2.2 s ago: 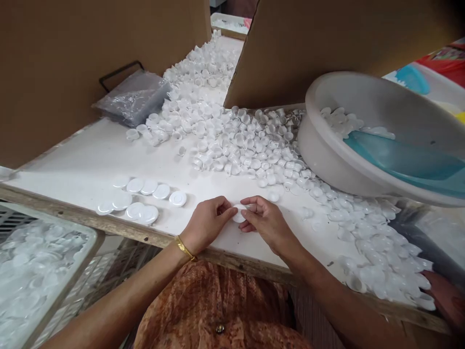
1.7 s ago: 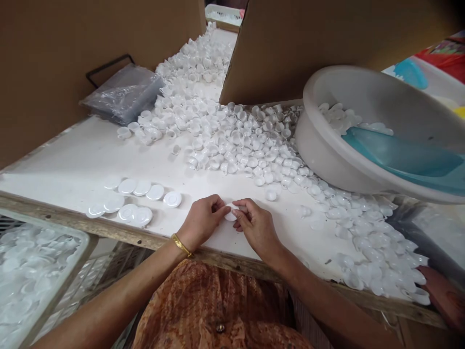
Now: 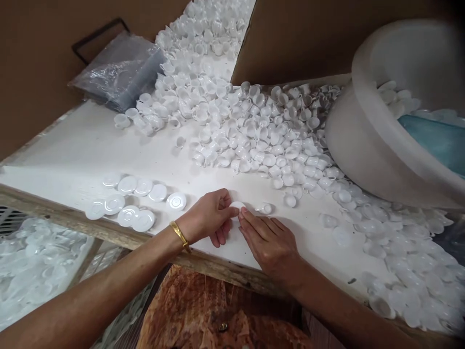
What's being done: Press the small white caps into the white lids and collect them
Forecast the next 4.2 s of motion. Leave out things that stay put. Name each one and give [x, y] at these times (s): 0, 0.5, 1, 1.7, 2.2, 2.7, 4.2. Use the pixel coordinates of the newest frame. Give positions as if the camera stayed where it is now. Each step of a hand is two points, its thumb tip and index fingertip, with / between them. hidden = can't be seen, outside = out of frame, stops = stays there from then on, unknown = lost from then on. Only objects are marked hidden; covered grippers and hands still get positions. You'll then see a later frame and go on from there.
white round lid: [237, 210] [244, 235] [258, 253] [260, 253] [211, 229] [187, 224] [187, 224]
small white cap: [266, 208] [266, 208] [266, 208] [266, 208] [266, 208] [266, 208] [253, 209]
left hand: [241, 210]/[232, 210] [235, 233]/[236, 231] [242, 244]/[256, 222] [248, 253]/[253, 242] [207, 230]/[198, 235] [230, 223]/[230, 212] [252, 219]/[244, 221]
right hand: [249, 235]/[235, 219] [240, 235]/[240, 212] [248, 250]/[248, 226] [256, 255]/[253, 235] [237, 249]/[231, 223] [346, 242]/[347, 230] [250, 218]/[256, 217]

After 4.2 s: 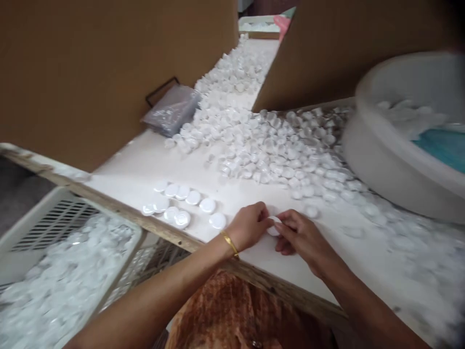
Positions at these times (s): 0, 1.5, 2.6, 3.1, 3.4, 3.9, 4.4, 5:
white round lid: [274, 227] hidden [228, 213] stops
white round lid: hidden [314, 204] [325, 228] [285, 223] [276, 216] [274, 216] [274, 215] [230, 216]
small white cap: hidden hidden [290, 226] [271, 218] hidden hidden hidden hidden
left hand: [271, 221]/[264, 223] [296, 197]/[303, 176] [289, 215]/[283, 232] [274, 209]/[272, 222] [273, 215]/[269, 216] [275, 213]/[268, 214] [276, 212]/[268, 214] [288, 215]/[287, 211]
right hand: [269, 220]/[275, 221] [325, 213]/[318, 199] [330, 227]/[324, 224] [290, 221]/[289, 218] [280, 214]/[281, 212] [276, 212]/[279, 212] [274, 212]/[278, 212] [338, 206]/[336, 198]

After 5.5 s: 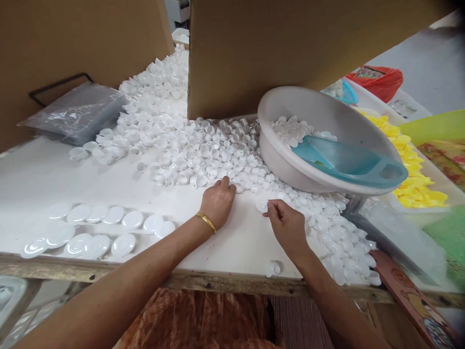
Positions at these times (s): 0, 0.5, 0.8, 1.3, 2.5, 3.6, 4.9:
white round lid: [262, 206] [231, 217] [209, 217] [205, 219] [207, 220] hidden hidden
batch of assembled white lids: [89, 231] [89, 231] [89, 231] [89, 231] [89, 231] [113, 247] outside
small white cap: [234, 187] [212, 217] hidden hidden hidden hidden hidden
left hand: [230, 195]/[230, 195] [203, 212]/[203, 222] [205, 210]/[204, 223] [204, 220]/[201, 223] [208, 195]/[204, 199] [105, 228]/[103, 206] outside/[22, 205]
right hand: [270, 206]/[265, 208] [237, 219]/[233, 216] [215, 226]/[211, 225] [216, 233]/[204, 224] [212, 234]/[202, 225] [134, 269]/[123, 225] [22, 276]/[22, 230]

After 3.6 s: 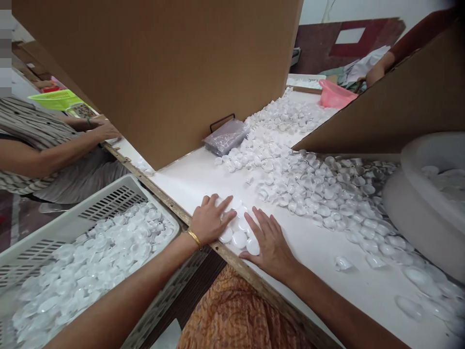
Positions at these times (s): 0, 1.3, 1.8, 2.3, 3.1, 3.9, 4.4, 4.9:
batch of assembled white lids: [238, 229] [209, 203] [77, 261] hidden hidden hidden hidden hidden
left hand: [235, 213]/[232, 197] [204, 184]/[209, 182] unknown
right hand: [242, 253]/[246, 217] [211, 223]/[211, 197] [98, 239]/[118, 213] [243, 242]/[237, 232] [303, 242]/[294, 233] [303, 244]/[293, 235] [291, 243]/[280, 231] [284, 213]/[276, 204]

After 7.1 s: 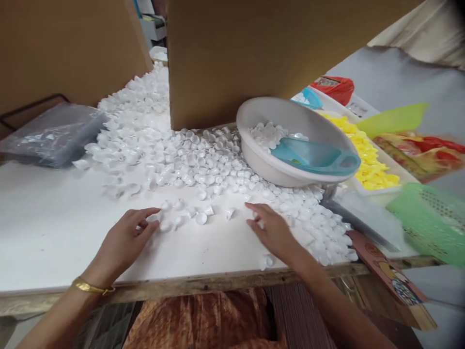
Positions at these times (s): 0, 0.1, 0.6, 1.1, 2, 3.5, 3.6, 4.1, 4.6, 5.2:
handful of white lids: [266, 135] [266, 135] [266, 135] [264, 131] [265, 135] [278, 142] [248, 183] [221, 210] [221, 210] hidden
left hand: [159, 220]/[159, 211] [168, 220]/[168, 208] [174, 217]/[172, 205] [169, 216]/[166, 203] [167, 215]/[164, 204] [168, 217]/[171, 208] [168, 218]/[171, 208] [158, 226]/[164, 213] [151, 247]/[154, 237] [173, 217]/[173, 210]
right hand: [251, 220]/[244, 205] [230, 222]/[225, 206] [253, 218]/[242, 214] [270, 136]/[271, 122] [248, 144]/[250, 131] [272, 151]/[269, 130] [247, 199]/[238, 180] [214, 224]/[213, 196] [222, 218]/[212, 211] [193, 238]/[189, 239]

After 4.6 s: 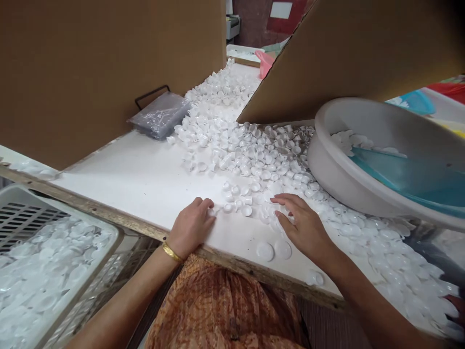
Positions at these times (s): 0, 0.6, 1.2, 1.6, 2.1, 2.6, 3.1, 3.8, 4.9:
white round lid: hidden hidden hidden [262, 203] [203, 203] [198, 203] [200, 204] [201, 200] [160, 214]
left hand: [211, 216]/[212, 209] [229, 197]/[229, 191] [226, 191]/[226, 193] [217, 190]/[220, 190] [193, 200]/[199, 203] [199, 200]/[200, 194] [202, 205]/[201, 200] [203, 202]/[201, 197] [212, 215]/[216, 208]
right hand: [279, 212]/[268, 202] [246, 221]/[243, 221] [257, 217]/[257, 211] [269, 204]/[267, 204] [210, 201]/[209, 202] [212, 207]/[204, 204] [209, 214]/[201, 209] [209, 219]/[200, 209] [247, 216]/[242, 209]

